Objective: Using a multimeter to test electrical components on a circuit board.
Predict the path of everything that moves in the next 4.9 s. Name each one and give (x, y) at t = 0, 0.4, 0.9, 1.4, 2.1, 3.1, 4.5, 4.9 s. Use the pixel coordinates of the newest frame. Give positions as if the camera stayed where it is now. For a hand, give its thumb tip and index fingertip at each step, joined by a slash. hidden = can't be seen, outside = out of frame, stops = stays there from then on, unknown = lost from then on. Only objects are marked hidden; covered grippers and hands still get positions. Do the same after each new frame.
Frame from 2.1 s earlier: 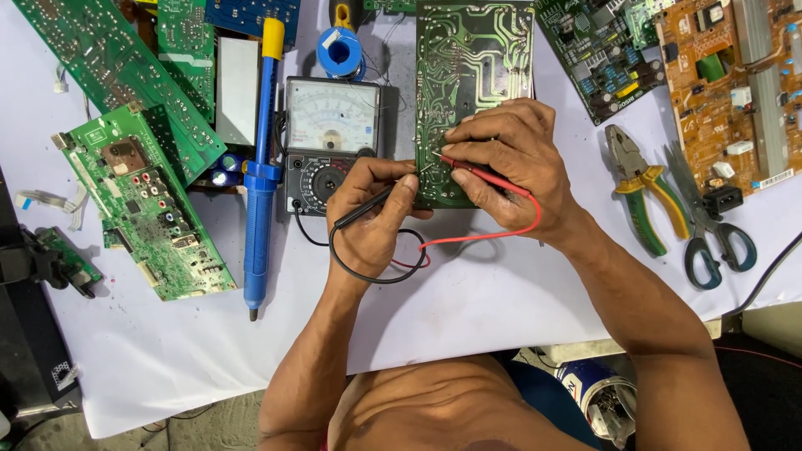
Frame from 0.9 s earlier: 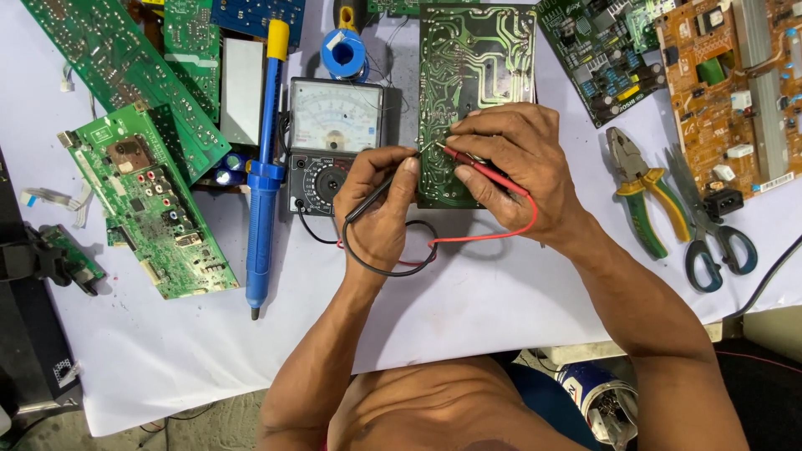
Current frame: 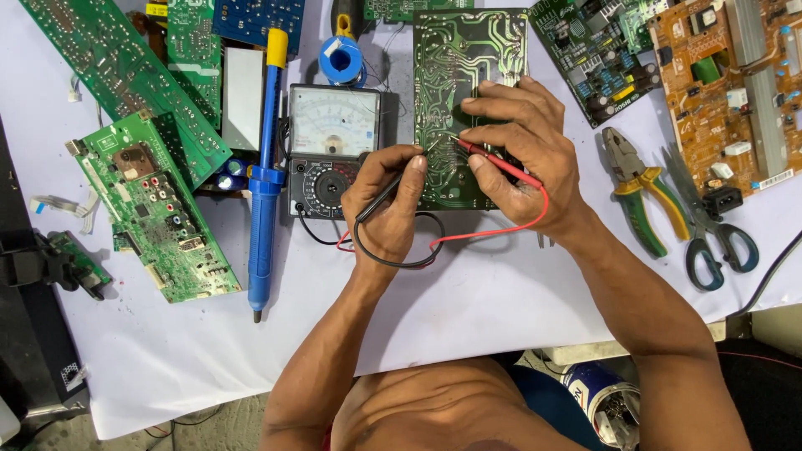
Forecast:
red multimeter probe: (500, 163) (503, 162) (503, 162) (509, 176) (508, 168) (526, 149) (526, 153) (519, 155)
left hand: (420, 163)/(419, 155) (426, 162)/(425, 153) (426, 164)/(427, 157) (431, 176)/(432, 175) (430, 173)/(432, 165) (423, 166)/(421, 156) (412, 162)/(410, 149) (410, 161)/(409, 150)
right hand: (472, 155)/(464, 139) (475, 150)/(467, 141) (474, 152)/(468, 141) (480, 159)/(472, 158) (476, 160)/(470, 151) (497, 136)/(486, 130) (493, 143)/(484, 138) (487, 143)/(479, 136)

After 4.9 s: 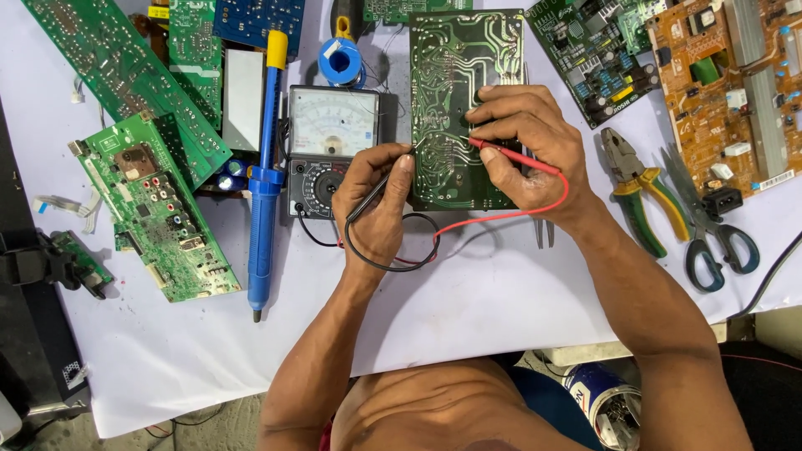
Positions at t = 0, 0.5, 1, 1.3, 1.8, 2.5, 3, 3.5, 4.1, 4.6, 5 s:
red multimeter probe: (515, 155) (500, 170) (496, 175) (494, 170) (492, 175) (500, 174) (495, 171) stops
left hand: (407, 163)/(406, 152) (412, 175)/(415, 172) (415, 176)/(418, 171) (419, 178)/(422, 170) (417, 179)/(418, 176) (410, 172)/(413, 170) (410, 172)/(413, 165) stops
right hand: (482, 144)/(475, 137) (467, 165)/(459, 156) (462, 165)/(456, 158) (464, 159)/(456, 153) (460, 167)/(452, 160) (469, 160)/(463, 158) (464, 159)/(458, 152) (461, 165)/(456, 150) (462, 158)/(458, 149) stops

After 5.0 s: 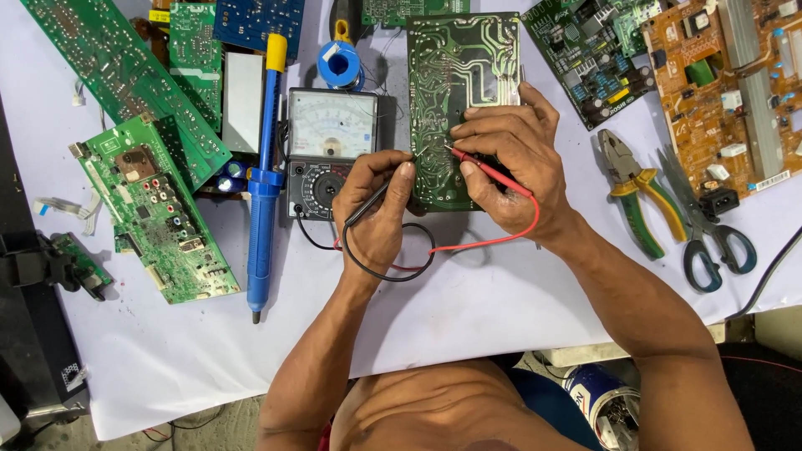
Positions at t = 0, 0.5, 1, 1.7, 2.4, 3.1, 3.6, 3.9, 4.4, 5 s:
red multimeter probe: (493, 172) (498, 175) (499, 186) (479, 203) (509, 177) (552, 158) (534, 155) (507, 159) (492, 179) (430, 194)
black multimeter probe: (370, 200) (375, 201) (386, 213) (433, 220) (445, 185) (497, 146) (476, 149) (487, 151) (496, 170) (554, 182)
left hand: (408, 168)/(409, 161) (417, 175)/(420, 168) (426, 183)/(428, 177) (464, 181)/(424, 177) (435, 155)/(408, 156) (469, 185)/(457, 172) (466, 168)/(453, 159) (466, 176)/(458, 95) (460, 192)/(462, 100) (431, 178)/(455, 108)
right hand: (462, 157)/(458, 149) (465, 161)/(459, 156) (462, 182)/(458, 169) (448, 191)/(438, 167) (448, 159)/(445, 138) (486, 150)/(496, 122) (498, 144)/(488, 110) (513, 156)/(504, 109) (471, 202)/(468, 158) (520, 178)/(516, 171)

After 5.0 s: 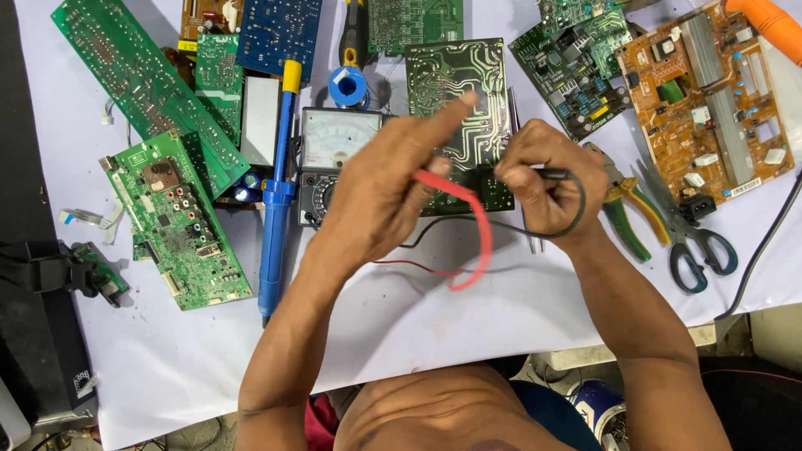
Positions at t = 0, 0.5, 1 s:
red multimeter probe: (436, 182) (494, 183) (493, 144)
black multimeter probe: (544, 173) (529, 194) (523, 156)
left hand: (437, 168)/(457, 108) (478, 197)/(473, 137) (440, 412)/(462, 390)
right hand: (515, 170)/(511, 166) (476, 191)/(467, 169) (463, 152)/(465, 142)

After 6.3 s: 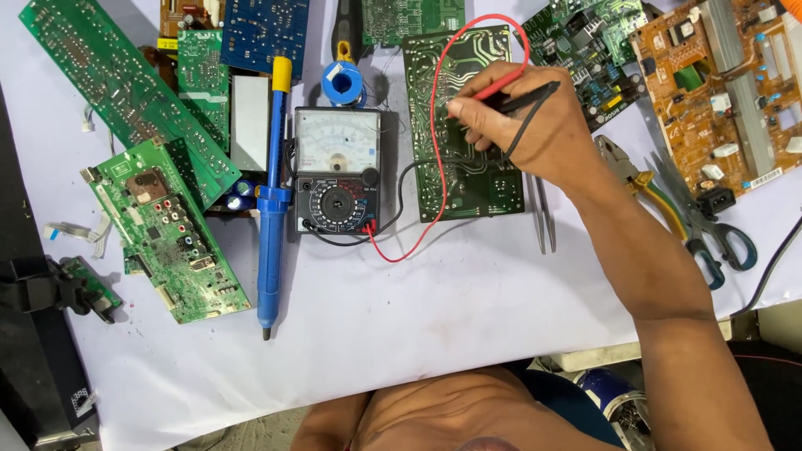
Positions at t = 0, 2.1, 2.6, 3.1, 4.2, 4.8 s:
red multimeter probe: (494, 88) (479, 121) (478, 121) (513, 105) (352, 179) (400, 159)
black multimeter probe: (526, 99) (509, 124) (508, 125) (537, 123) (527, 175) (521, 144)
right hand: (447, 112)/(456, 119) (444, 152)/(447, 149) (446, 144)/(451, 144) (471, 125)/(482, 129) (483, 161)/(464, 129) (480, 135)/(480, 114)

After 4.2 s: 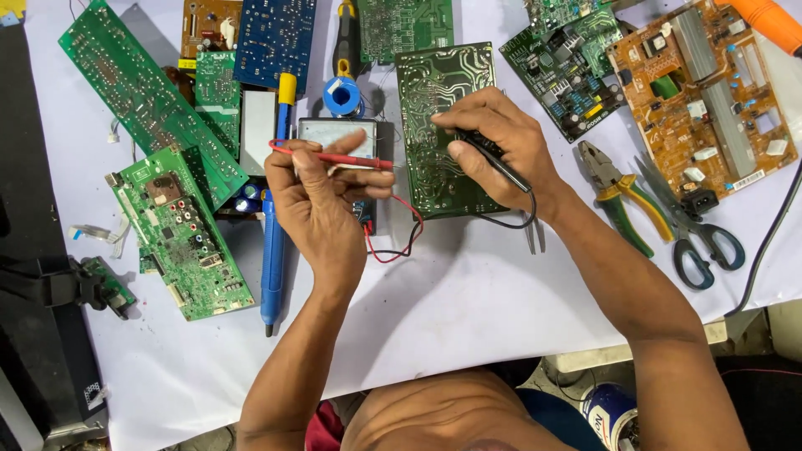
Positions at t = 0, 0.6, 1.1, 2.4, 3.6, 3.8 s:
red multimeter probe: (336, 158) (382, 148) (409, 136) (408, 145) (404, 139) (401, 139)
black multimeter probe: (493, 159) (489, 134) (487, 118) (490, 125) stops
left hand: (304, 153)/(321, 156) (406, 136)/(406, 121) (423, 136)/(421, 118) (421, 140)/(420, 131) (418, 132)/(415, 119) (414, 131)/(411, 118)
right hand: (454, 147)/(438, 121) (453, 126)/(452, 108) (453, 108)/(453, 92) (451, 110)/(450, 104) (454, 116)/(451, 107) (458, 112)/(453, 103)

